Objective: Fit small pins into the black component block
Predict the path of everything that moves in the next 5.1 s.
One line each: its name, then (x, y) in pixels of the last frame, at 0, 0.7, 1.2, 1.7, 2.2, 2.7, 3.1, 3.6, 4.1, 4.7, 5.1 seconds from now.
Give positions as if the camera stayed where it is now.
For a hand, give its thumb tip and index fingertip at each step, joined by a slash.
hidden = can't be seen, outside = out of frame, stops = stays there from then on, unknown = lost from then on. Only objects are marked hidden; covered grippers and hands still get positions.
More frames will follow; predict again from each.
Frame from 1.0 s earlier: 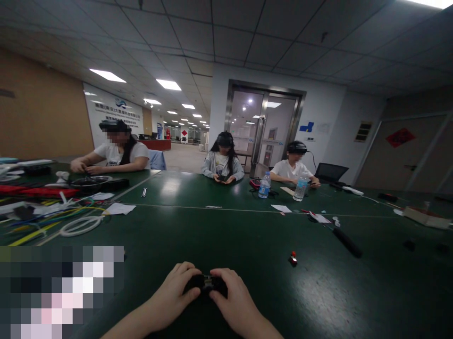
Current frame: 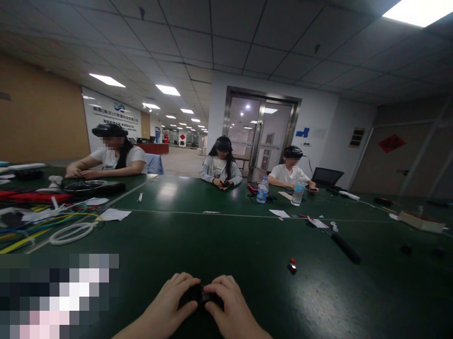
small metal pin piece: (205, 295) (205, 295) (205, 293) (212, 284) (224, 273) (233, 266) (239, 263) stops
right hand: (210, 306)/(201, 293) (211, 305)/(203, 294) (210, 302)/(203, 293) (216, 293)/(209, 280) (225, 278)/(220, 269) (235, 269)/(233, 260) (242, 266)/(241, 255) (245, 264)/(246, 254) stops

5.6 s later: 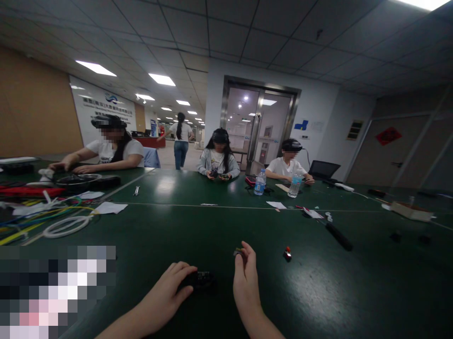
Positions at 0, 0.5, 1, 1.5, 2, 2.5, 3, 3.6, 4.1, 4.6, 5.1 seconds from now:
small metal pin piece: (238, 252) (238, 252) (237, 252) (237, 252) (241, 253) (237, 253) (226, 258) (228, 257) (233, 254) stops
right hand: (240, 253)/(242, 243) (240, 253)/(242, 244) (239, 252)/(241, 243) (239, 253)/(241, 244) (242, 255)/(245, 244) (241, 254)/(240, 247) (230, 259)/(228, 252) (230, 259)/(229, 251) (237, 255)/(233, 250) stops

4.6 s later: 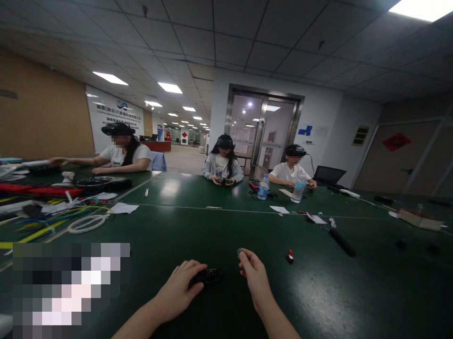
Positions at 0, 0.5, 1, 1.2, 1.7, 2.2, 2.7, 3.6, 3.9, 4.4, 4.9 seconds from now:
small metal pin piece: (239, 251) (238, 252) (237, 252) (237, 251) (236, 252) (231, 254) (216, 268) (211, 278) stops
right hand: (241, 252)/(238, 251) (240, 254)/(239, 249) (239, 254)/(237, 250) (239, 254)/(238, 250) (239, 254)/(237, 249) (234, 256)/(232, 251) (220, 273)/(217, 261) (214, 284)/(207, 275) (214, 286)/(208, 275) (216, 287)/(216, 261) (217, 288)/(215, 265)

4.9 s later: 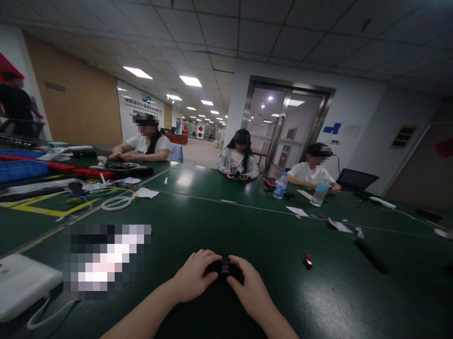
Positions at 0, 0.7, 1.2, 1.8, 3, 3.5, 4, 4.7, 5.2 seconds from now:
small metal pin piece: (225, 267) (225, 268) (225, 268) (226, 268) (226, 270) (226, 270) (233, 261) (250, 252) (257, 247)
left hand: (215, 275)/(224, 261) (217, 273)/(223, 257) (181, 234)/(175, 227) (216, 273)/(218, 257) (218, 277)/(224, 263) (218, 278)/(224, 266) (217, 278)/(224, 268) (218, 277)/(224, 259) (219, 278)/(224, 260)
right hand: (231, 280)/(229, 257) (231, 279)/(226, 262) (233, 280)/(228, 261) (233, 279)/(228, 262) (229, 280)/(224, 270) (229, 279)/(224, 270) (236, 264)/(233, 257) (254, 247)/(248, 246) (261, 245)/(255, 244)

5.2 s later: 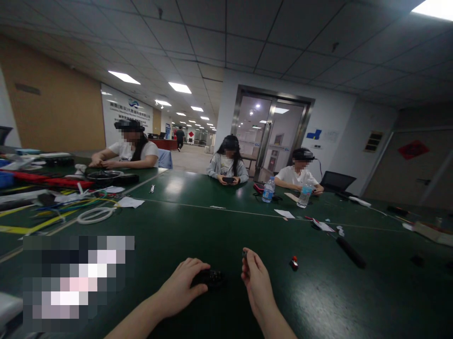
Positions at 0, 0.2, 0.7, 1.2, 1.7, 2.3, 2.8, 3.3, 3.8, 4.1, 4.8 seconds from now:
small metal pin piece: (245, 252) (245, 253) (245, 252) (244, 252) (246, 251) (250, 250) (256, 248) (241, 251) (213, 275) stops
right hand: (248, 250)/(243, 250) (249, 252)/(247, 248) (247, 251)/(246, 250) (246, 253)/(245, 249) (247, 252)/(247, 250) (251, 251)/(249, 251) (258, 249)/(256, 250) (242, 253)/(243, 249) (219, 279)/(215, 273) (218, 284)/(211, 278) (221, 292)/(214, 270)

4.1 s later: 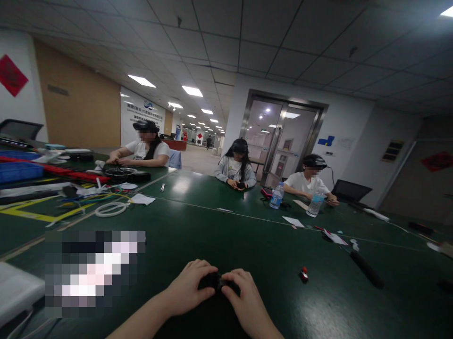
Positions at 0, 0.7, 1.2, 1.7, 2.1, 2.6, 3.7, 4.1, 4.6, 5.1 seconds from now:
right hand: (226, 288)/(219, 281) (228, 296)/(222, 273) (230, 295)/(224, 273) (230, 294)/(223, 275) (230, 292)/(223, 276) (230, 292)/(223, 277) (230, 292)/(223, 278) (229, 294)/(226, 273) (229, 290)/(227, 270) (230, 289)/(226, 275)

